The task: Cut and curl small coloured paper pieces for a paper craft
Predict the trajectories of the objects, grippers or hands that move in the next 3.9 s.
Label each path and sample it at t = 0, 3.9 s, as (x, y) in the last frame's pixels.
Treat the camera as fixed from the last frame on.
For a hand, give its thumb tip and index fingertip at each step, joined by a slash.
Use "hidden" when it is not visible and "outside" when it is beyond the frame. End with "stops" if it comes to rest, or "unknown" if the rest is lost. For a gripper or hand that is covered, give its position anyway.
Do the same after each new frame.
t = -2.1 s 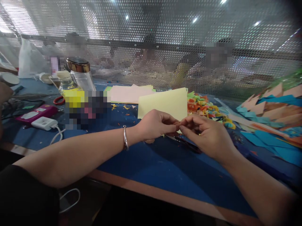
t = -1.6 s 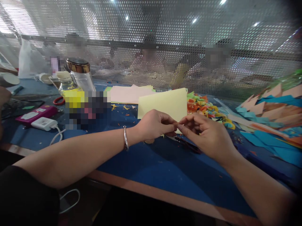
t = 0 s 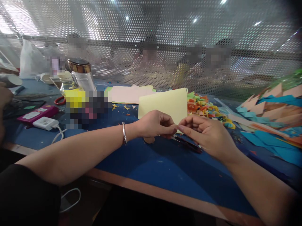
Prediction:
right hand: (174, 127)/(179, 130) (180, 124)/(186, 129)

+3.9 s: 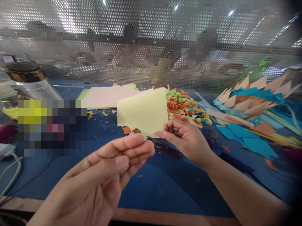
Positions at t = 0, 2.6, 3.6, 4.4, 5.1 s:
small peach paper piece: hidden hidden (143, 133) (142, 147) (139, 159)
right hand: (158, 133)/(165, 137) (158, 135)/(164, 138) (154, 137)/(155, 137) (150, 147)/(154, 152) (151, 148)/(151, 152)

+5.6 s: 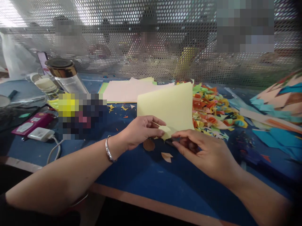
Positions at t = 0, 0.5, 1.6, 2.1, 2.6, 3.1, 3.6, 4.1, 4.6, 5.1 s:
small yellow paper piece: (165, 132) (170, 137) (172, 138) (176, 138) (172, 142) (170, 146) (170, 145) (169, 139) (171, 138) (177, 139)
left hand: (166, 134)/(165, 126) (172, 135)/(170, 134) (175, 145)/(172, 140) (174, 140)/(174, 143) (171, 150)/(167, 147) (171, 156)/(160, 151) (170, 152)/(166, 148) (174, 141)/(165, 136) (176, 137)/(165, 134) (182, 144)/(172, 142)
right hand: (176, 143)/(173, 140) (178, 142)/(176, 145) (175, 140)/(177, 144) (177, 142)/(179, 146) (176, 145)/(180, 151) (175, 149)/(178, 154) (176, 148)/(180, 154) (180, 141)/(179, 143) (178, 143)/(174, 143) (179, 142)/(179, 145)

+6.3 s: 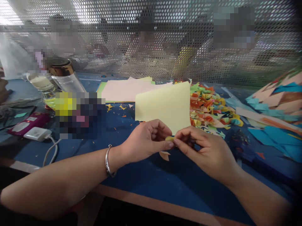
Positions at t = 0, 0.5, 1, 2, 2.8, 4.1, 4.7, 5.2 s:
small yellow paper piece: (170, 139) (172, 138) (172, 141) (171, 142) (172, 142) (157, 120) (158, 121) (162, 122)
left hand: (183, 148)/(169, 137) (186, 145)/(171, 145) (186, 144)/(170, 148) (174, 139)/(169, 145) (178, 145)/(168, 148) (161, 120)/(156, 124) (161, 120)/(155, 124) (166, 121)/(159, 125)
right hand: (175, 140)/(176, 143) (174, 141)/(175, 144) (174, 142)/(175, 147) (173, 142)/(175, 146) (174, 143)/(175, 150) (181, 149)/(184, 151) (184, 141)/(188, 148) (178, 136)/(181, 143)

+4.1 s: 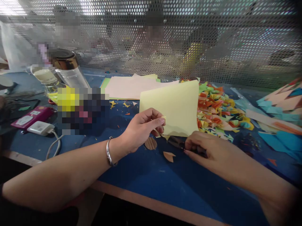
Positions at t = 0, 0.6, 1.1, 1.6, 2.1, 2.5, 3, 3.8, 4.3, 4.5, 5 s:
small yellow paper piece: (163, 119) (164, 120) (169, 122) (166, 118) (167, 123) (168, 127) (168, 127) (169, 128) (180, 138) (180, 139) (183, 137)
dark red-handled thread snips: (183, 144) (190, 146) (186, 140) (193, 134) (192, 137) (189, 139) (189, 139) (185, 141) (189, 150) stops
left hand: (168, 119)/(162, 123) (168, 119)/(161, 123) (173, 121)/(165, 124) (172, 118)/(163, 122) (172, 124)/(164, 126) (171, 125)/(165, 129) (170, 126)/(165, 133) (173, 127)/(165, 130) (184, 142)/(175, 143) (184, 144)/(175, 141) (172, 158)/(168, 154)
right hand: (186, 150)/(189, 152) (191, 142)/(194, 149) (185, 137)/(187, 145) (195, 133)/(196, 135) (195, 137)/(194, 138) (195, 140)/(193, 141) (194, 141)/(193, 143) (185, 142)/(194, 146) (182, 140)/(181, 146) (182, 142)/(181, 148) (189, 138)/(190, 146)

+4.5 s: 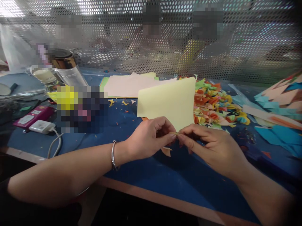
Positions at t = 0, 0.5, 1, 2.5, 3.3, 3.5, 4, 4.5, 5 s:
small peach paper piece: (167, 151) (168, 152) (169, 140) (172, 140) (173, 143) (173, 144) (174, 146) (176, 148) (176, 150)
small yellow paper piece: (176, 134) (180, 132) (174, 137) (176, 134) (177, 138) (177, 138) (177, 140) (179, 145) (180, 147)
left hand: (180, 138)/(172, 136) (169, 152)/(165, 149) (173, 136)/(169, 140) (177, 137)/(173, 137) (177, 139)/(174, 139) (177, 140)/(174, 140) (177, 142)/(175, 143) (179, 147)/(176, 143) (180, 150)/(176, 145)
right hand: (178, 136)/(178, 143) (185, 133)/(187, 140) (179, 140)/(181, 147) (182, 138)/(179, 140) (183, 140)/(181, 142) (184, 141)/(181, 143) (184, 141)/(180, 144) stops

